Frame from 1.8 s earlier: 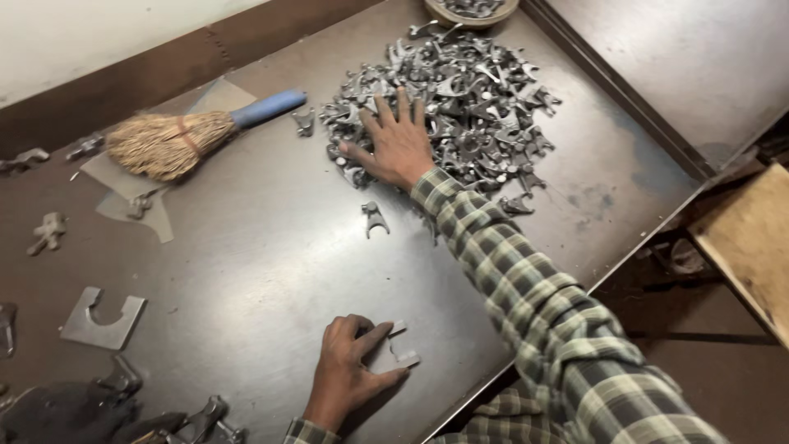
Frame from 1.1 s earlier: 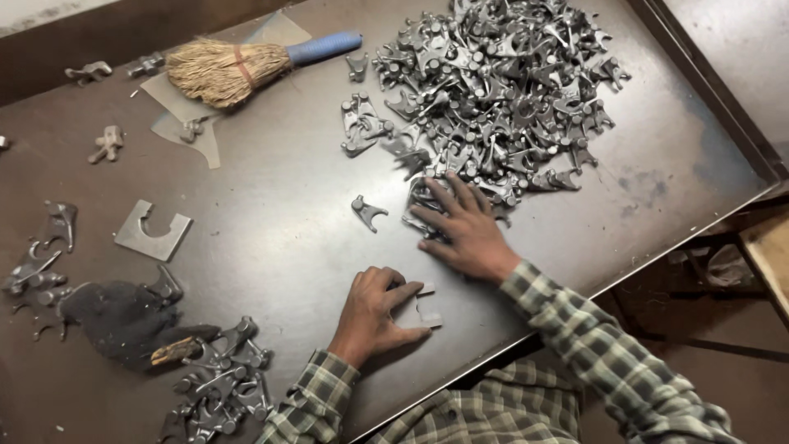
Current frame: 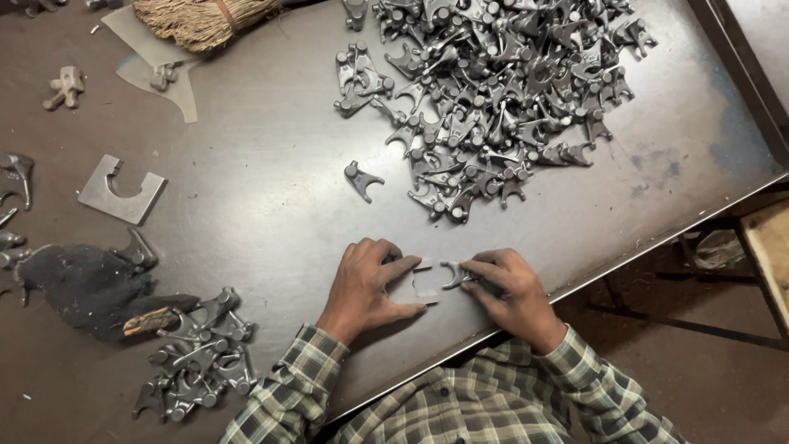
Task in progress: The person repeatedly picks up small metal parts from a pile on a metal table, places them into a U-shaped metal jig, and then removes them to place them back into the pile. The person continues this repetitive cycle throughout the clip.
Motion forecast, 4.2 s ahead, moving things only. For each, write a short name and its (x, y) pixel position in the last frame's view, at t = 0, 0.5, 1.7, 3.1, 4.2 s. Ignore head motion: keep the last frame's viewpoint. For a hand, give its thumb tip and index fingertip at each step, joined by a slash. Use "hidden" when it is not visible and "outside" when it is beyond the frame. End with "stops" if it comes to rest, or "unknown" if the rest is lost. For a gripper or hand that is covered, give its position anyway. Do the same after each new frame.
forked metal parts: (460, 276) (453, 281) (431, 226) (494, 256) (445, 279)
right hand: (466, 285)/(465, 261) (459, 290)/(456, 270) (420, 247)/(430, 226) (487, 260)/(490, 248) (451, 290)/(440, 263)

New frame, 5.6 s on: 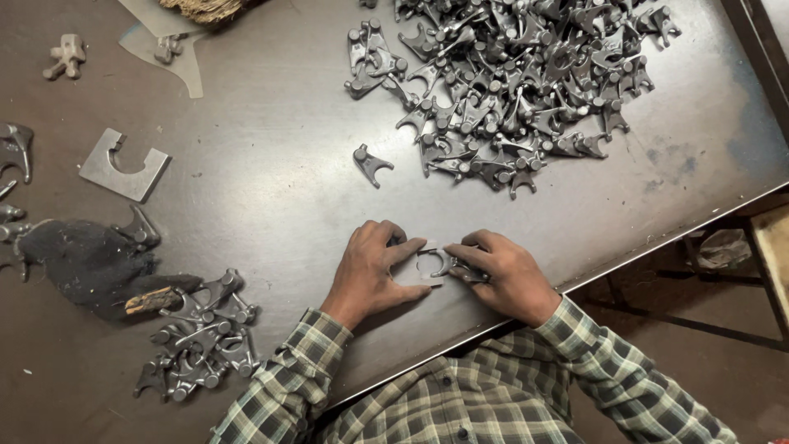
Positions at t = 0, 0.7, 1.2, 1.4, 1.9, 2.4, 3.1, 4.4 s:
small U-shaped metal jig: (415, 266) (439, 285) (428, 276) (412, 268) (418, 267) (419, 266) (418, 271) (425, 259)
forked metal part: (370, 164) (370, 164) (368, 172) (445, 203) (478, 258) (457, 259) (458, 260) (244, 260)
left hand: (424, 292)/(419, 246) (444, 309)/(440, 260) (434, 300)/(424, 251) (419, 294)/(414, 247) (426, 292)/(419, 247) (430, 292)/(423, 246) (428, 292)/(424, 244) (434, 283)/(428, 237)
right hand: (459, 274)/(449, 245) (650, 139)/(684, 90) (362, 172)/(351, 146) (419, 211)/(428, 190) (483, 269)/(481, 240) (459, 268)/(460, 245) (462, 273)/(460, 248) (476, 257)/(475, 231)

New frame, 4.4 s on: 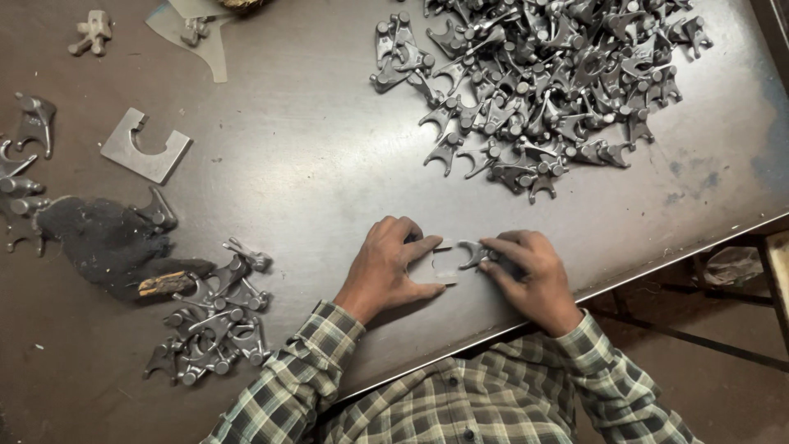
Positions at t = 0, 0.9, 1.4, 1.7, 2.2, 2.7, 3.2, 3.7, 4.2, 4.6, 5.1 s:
forked metal part: (478, 255) (468, 258) (463, 262) (457, 255) hidden hidden hidden hidden hidden hidden hidden
handful of forked metal parts: (508, 176) (508, 176) (508, 176) (508, 176) (508, 176) (494, 224) (470, 261) (462, 258) (535, 227) (487, 176) (475, 265)
right hand: (484, 266)/(486, 240) (477, 235)/(483, 214) (472, 276)/(470, 250) (465, 266)/(465, 242) (485, 203)/(508, 174) (501, 230)/(503, 210) (478, 272)/(478, 248) (467, 267)/(467, 245) (518, 234)/(514, 217) (491, 182)/(486, 162) (504, 278)/(478, 248)

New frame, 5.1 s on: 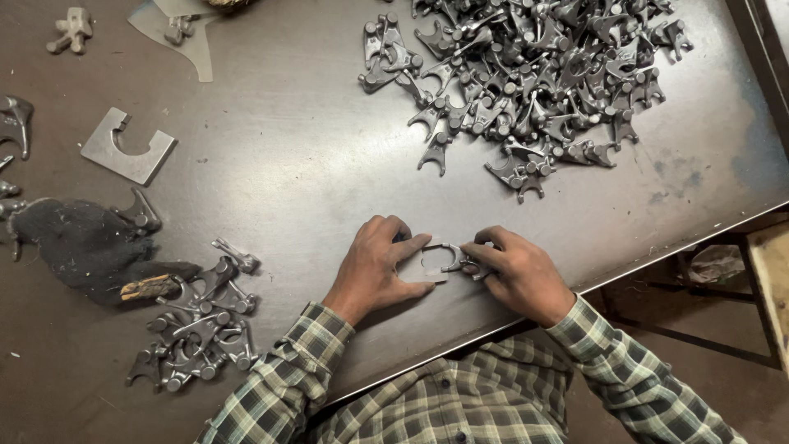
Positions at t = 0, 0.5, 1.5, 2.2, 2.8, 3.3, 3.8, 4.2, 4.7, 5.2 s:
handful of forked metal parts: (464, 261) (469, 267) (482, 251) (477, 261) (495, 253) (487, 267) (485, 261) (520, 275) (535, 309) (758, 155)
left hand: (431, 287)/(426, 241) (431, 291)/(428, 243) (433, 290)/(428, 242) (440, 294)/(437, 245) (441, 295)/(439, 248) (444, 298)/(442, 249) (441, 292)/(439, 245) (454, 314)/(449, 252) (457, 287)/(441, 256) (502, 309)/(485, 250)
right hand: (492, 273)/(466, 244) (485, 275)/(469, 247) (495, 258)/(482, 237) (500, 274)/(471, 253) (497, 259)/(497, 236) (490, 275)/(486, 251) (487, 268)/(484, 243) (505, 287)/(507, 259) (541, 311)/(537, 295) (723, 178)/(772, 132)

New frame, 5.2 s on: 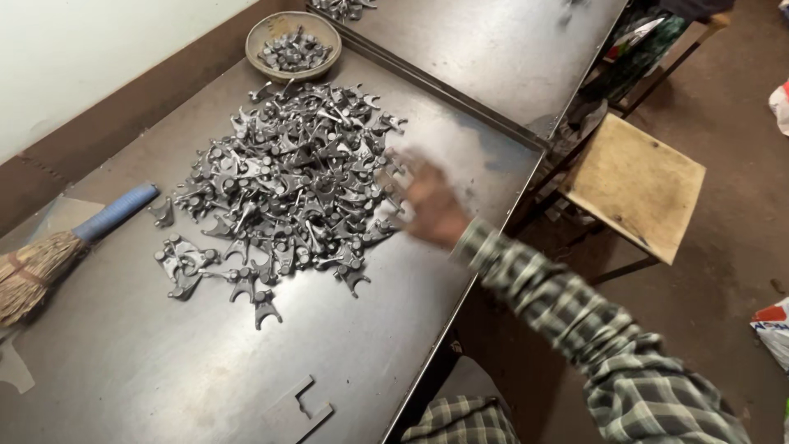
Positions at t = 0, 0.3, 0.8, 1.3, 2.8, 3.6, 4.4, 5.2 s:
small U-shaped metal jig: (297, 412) (317, 408) (292, 409) (286, 424) (293, 402) (291, 406) stops
forked metal part: hidden hidden hidden hidden (294, 323) (294, 323) (284, 337) (319, 362)
left hand: (309, 417)/(266, 378) (315, 435)/(279, 397) (257, 425)/(237, 383) outside/(227, 407) (266, 429)/(237, 386) (266, 434)/(240, 390) outside/(217, 403) (256, 440)/(227, 396)
right hand: (384, 217)/(383, 177) (269, 301)/(254, 259) (62, 291)/(77, 256) (221, 355)/(196, 337) (272, 392)/(260, 375) (276, 397)/(264, 384) (267, 343)/(227, 348) (292, 380)/(280, 361)

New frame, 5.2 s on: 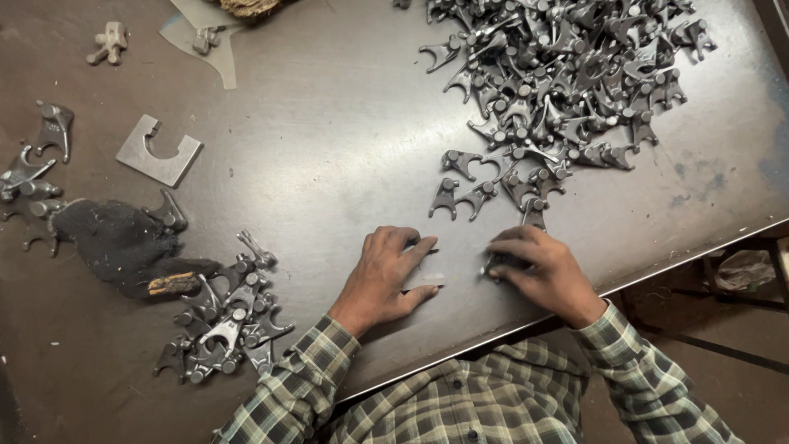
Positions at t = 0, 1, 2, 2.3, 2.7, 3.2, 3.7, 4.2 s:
small U-shaped metal jig: (419, 268) (427, 252) (424, 254) (426, 258) (419, 258) (421, 258) (420, 253) (417, 258)
forked metal part: (497, 261) (459, 250) hidden hidden hidden hidden hidden hidden
forked metal part: (477, 197) (477, 197) (470, 247) (455, 255) (462, 256) hidden hidden hidden
forked metal part: (444, 197) (444, 197) (444, 197) (444, 197) (444, 197) (441, 196) (456, 250) (455, 254)
left hand: (435, 295)/(430, 240) (439, 278)/(437, 224) (434, 280)/(432, 226) (437, 284)/(435, 230) (430, 283)/(427, 229) stops
right hand: (493, 267)/(492, 242) (467, 254)/(463, 233) (479, 252)/(477, 229) (463, 260)/(461, 239) (470, 264)/(461, 235) (461, 201)/(447, 180) (464, 253)/(462, 231) (459, 261)/(455, 237)

